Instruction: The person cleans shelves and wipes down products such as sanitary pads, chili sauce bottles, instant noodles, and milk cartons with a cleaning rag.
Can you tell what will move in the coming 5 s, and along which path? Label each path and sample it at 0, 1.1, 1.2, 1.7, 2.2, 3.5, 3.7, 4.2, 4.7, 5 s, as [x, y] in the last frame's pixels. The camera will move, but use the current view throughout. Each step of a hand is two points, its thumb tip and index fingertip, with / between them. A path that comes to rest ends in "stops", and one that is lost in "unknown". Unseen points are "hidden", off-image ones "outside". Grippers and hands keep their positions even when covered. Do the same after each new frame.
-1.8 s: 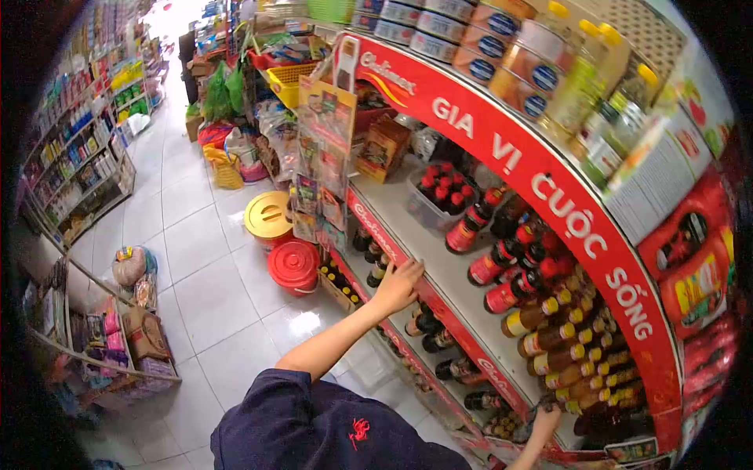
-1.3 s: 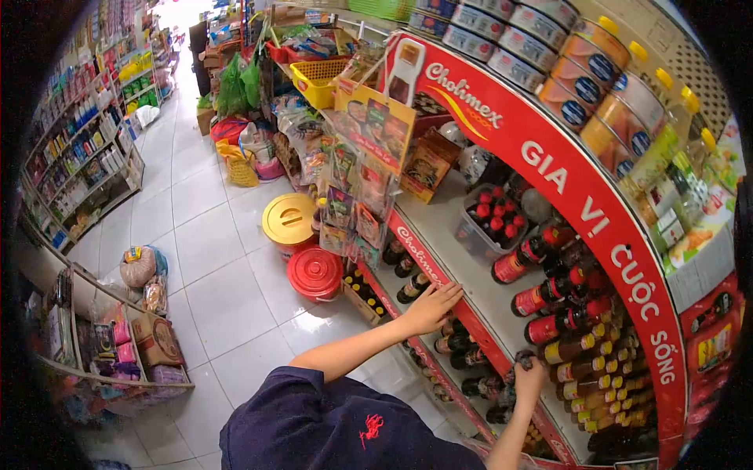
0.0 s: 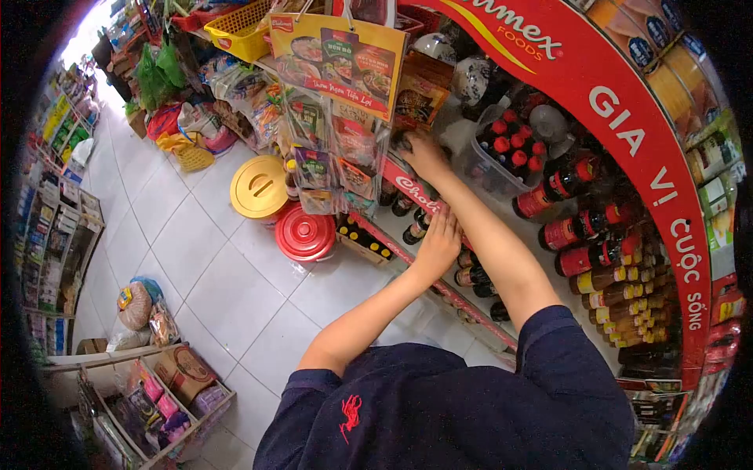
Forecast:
dark multicolored cleaning rag: [400, 141] [481, 314] [473, 314] [375, 368] [442, 359] [490, 346] [444, 323] [453, 373] [461, 379] [422, 349]
dark sauce bottle with red cap and label: [547, 194] [547, 194] [547, 194] [543, 196] [479, 295] [513, 323] [502, 361] [500, 366] [508, 396] [503, 359]
left hand: [454, 237]/[456, 216] [478, 314]/[457, 283] [474, 318]/[453, 289] [374, 368]/[360, 353] [446, 368]/[420, 334] [498, 352]/[492, 326] [440, 313]/[432, 294] [411, 339]/[455, 319] [452, 341]/[461, 337] [431, 341]/[412, 337]
right hand: [401, 151]/[405, 136] [498, 322]/[489, 297] [527, 288]/[526, 263] [570, 179]/[591, 165] [491, 338]/[499, 315] [531, 361]/[545, 339] [518, 420]/[539, 401] [561, 400]/[568, 373] [541, 432]/[550, 421] [557, 358]/[569, 331]

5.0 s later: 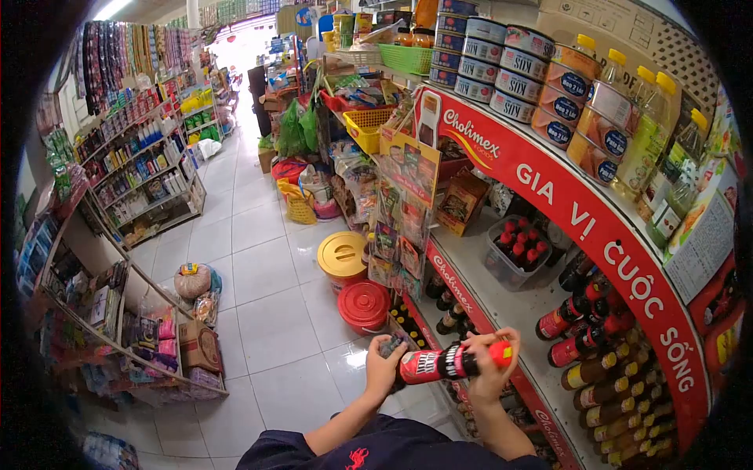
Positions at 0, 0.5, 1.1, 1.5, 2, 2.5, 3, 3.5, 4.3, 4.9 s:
dark multicolored cleaning rag: [395, 350] [448, 361] [458, 409] [442, 418] [484, 374] [411, 391] [351, 360] [378, 356] [527, 439] [536, 456]
dark sauce bottle with red cap and label: [447, 363] [488, 366] [506, 403] [486, 396] [494, 388] [513, 344] [544, 289] [550, 285] stops
dark sauce bottle with red cap and label: [562, 316] [562, 316] [562, 316] [562, 316] [562, 316] [562, 316] [562, 316] [562, 316] [562, 316] [549, 343]
left hand: [404, 343]/[393, 339] [465, 364]/[457, 355] [463, 369]/[477, 378] [436, 387]/[447, 388] [485, 378]/[486, 362] [422, 376]/[423, 375] [345, 339]/[347, 342] [373, 334]/[377, 335] [572, 324]/[577, 303] [568, 342]/[569, 302]
right hand: [479, 348]/[497, 333] [499, 359]/[519, 353] [520, 411]/[540, 405] [520, 389]/[540, 376] [498, 389]/[512, 378] [530, 327]/[543, 320] [563, 248]/[570, 254] [545, 266]/[563, 256] [530, 432]/[549, 422] [550, 450]/[564, 436]

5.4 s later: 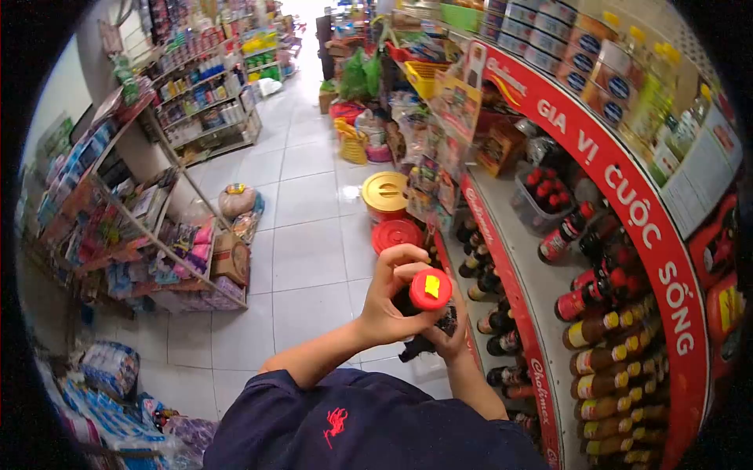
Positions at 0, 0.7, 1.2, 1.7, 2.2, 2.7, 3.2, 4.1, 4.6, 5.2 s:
dark multicolored cleaning rag: [431, 334] [282, 310] [225, 287] [260, 303] [247, 253] [221, 242] [271, 289] [266, 247] [242, 260] [251, 310]
dark sauce bottle with red cap and label: [421, 300] [237, 245] [210, 251] [201, 255] [215, 235] [211, 239] [218, 248] [234, 238] [230, 240] [231, 254]
left hand: [440, 306]/[417, 254] [241, 248]/[220, 220] [211, 242]/[189, 221] [186, 256]/[184, 216] [187, 209]/[190, 205] [199, 238]/[197, 224] [190, 220]/[195, 208] [211, 220]/[206, 214] [213, 220]/[205, 218] [193, 222]/[194, 214]
right hand: [417, 328]/[433, 272] [297, 277]/[265, 288] [239, 251]/[249, 237] [277, 262]/[251, 267] [238, 263]/[256, 240] [219, 221]/[218, 224] [267, 250]/[257, 253] [261, 248]/[272, 236] [238, 275]/[238, 253] [243, 286]/[249, 274]

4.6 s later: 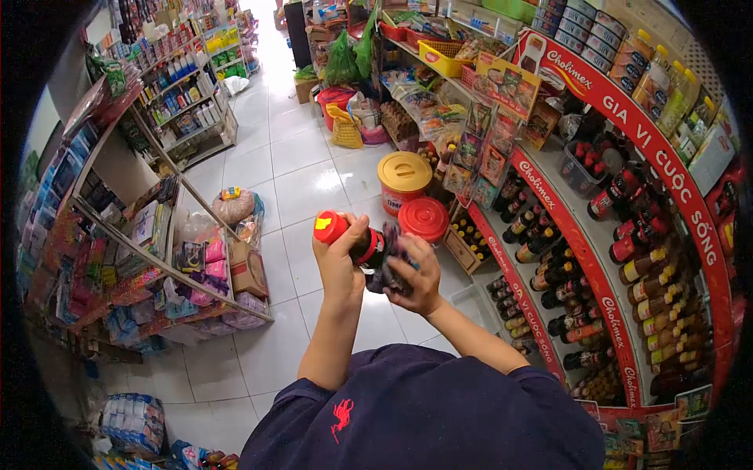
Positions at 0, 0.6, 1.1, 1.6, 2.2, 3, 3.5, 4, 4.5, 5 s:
dark multicolored cleaning rag: [393, 266] [419, 322] [435, 262] [511, 241] [556, 231] [569, 318] [569, 326] [603, 246] [531, 235] [504, 275]
dark sauce bottle with red cap and label: [361, 244] [394, 261] [426, 270] [459, 237] [530, 224] [617, 210] [625, 222] stops
left hand: [365, 219]/[342, 219] [362, 224]/[350, 213] [475, 296]/[471, 291] [492, 222]/[485, 218] [576, 207]/[572, 203] [643, 198]/[636, 191] [652, 212]/[648, 194] [601, 266]/[607, 238] [535, 228]/[528, 216] [505, 260]/[496, 255]
right hand: [385, 286]/[389, 258] [403, 297]/[391, 281] [430, 248]/[418, 256] [519, 224]/[505, 221] [553, 242]/[554, 222] [569, 329]/[574, 313] [567, 336]/[578, 322] [602, 257]/[611, 244] [653, 223]/[664, 215] [650, 218]/[655, 215]

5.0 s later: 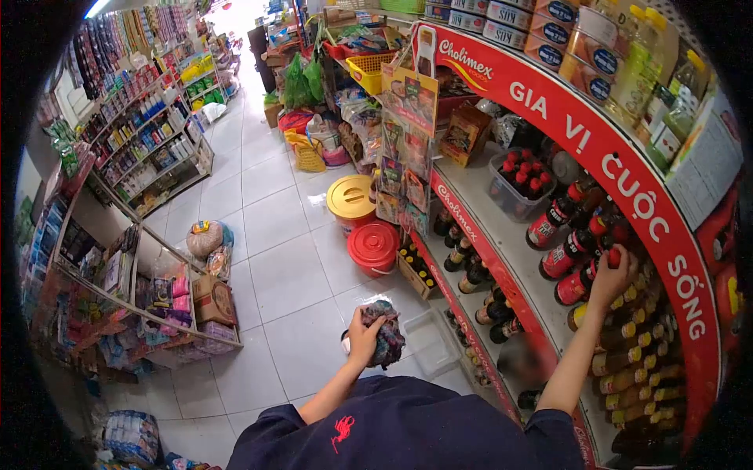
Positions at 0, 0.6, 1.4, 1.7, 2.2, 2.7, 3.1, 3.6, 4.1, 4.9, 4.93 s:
dark multicolored cleaning rag: [382, 333] [406, 325] [466, 335] [497, 352] [461, 363] [473, 348] [499, 345] [460, 364] [451, 341] [459, 336] [460, 334]
dark sauce bottle with red cap and label: [584, 280] [554, 334] [493, 346] [519, 349] [519, 370] [525, 357] [516, 356] [508, 379] [535, 336] [525, 342] [526, 342]
left hand: [382, 317]/[375, 310] [408, 312]/[403, 296] [478, 317]/[478, 304] [504, 337]/[510, 321] [503, 319]/[512, 335] [489, 344]/[494, 318] [497, 360]/[505, 340] [516, 343]/[527, 341] [495, 349]/[499, 322] [476, 299]/[474, 294] [472, 295]/[471, 289]
right hand: [608, 251]/[617, 245] [582, 336]/[595, 335] [497, 357]/[513, 354] [529, 361]/[547, 357] [538, 412]/[566, 402] [552, 368]/[570, 362] [513, 367]/[536, 361] [569, 392]/[574, 368] [589, 384]/[607, 368] [546, 352]/[558, 330] [549, 347]/[558, 327]

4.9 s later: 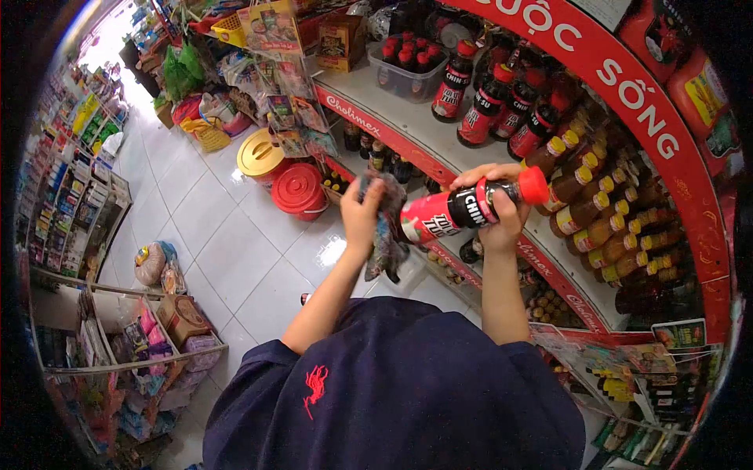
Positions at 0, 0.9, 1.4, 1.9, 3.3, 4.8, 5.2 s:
dark multicolored cleaning rag: [385, 227] [303, 284] [304, 255] [300, 185] [438, 264] outside outside
dark sauce bottle with red cap and label: [464, 209] [514, 147] [511, 129] [504, 125] stops
left hand: [378, 178]/[378, 174] [311, 253]/[303, 256] [307, 232]/[302, 232] [322, 167]/[320, 160] [444, 234]/[449, 209] outside outside
right hand: [484, 197]/[486, 173] [521, 116]/[522, 117] [515, 98]/[534, 98] unknown

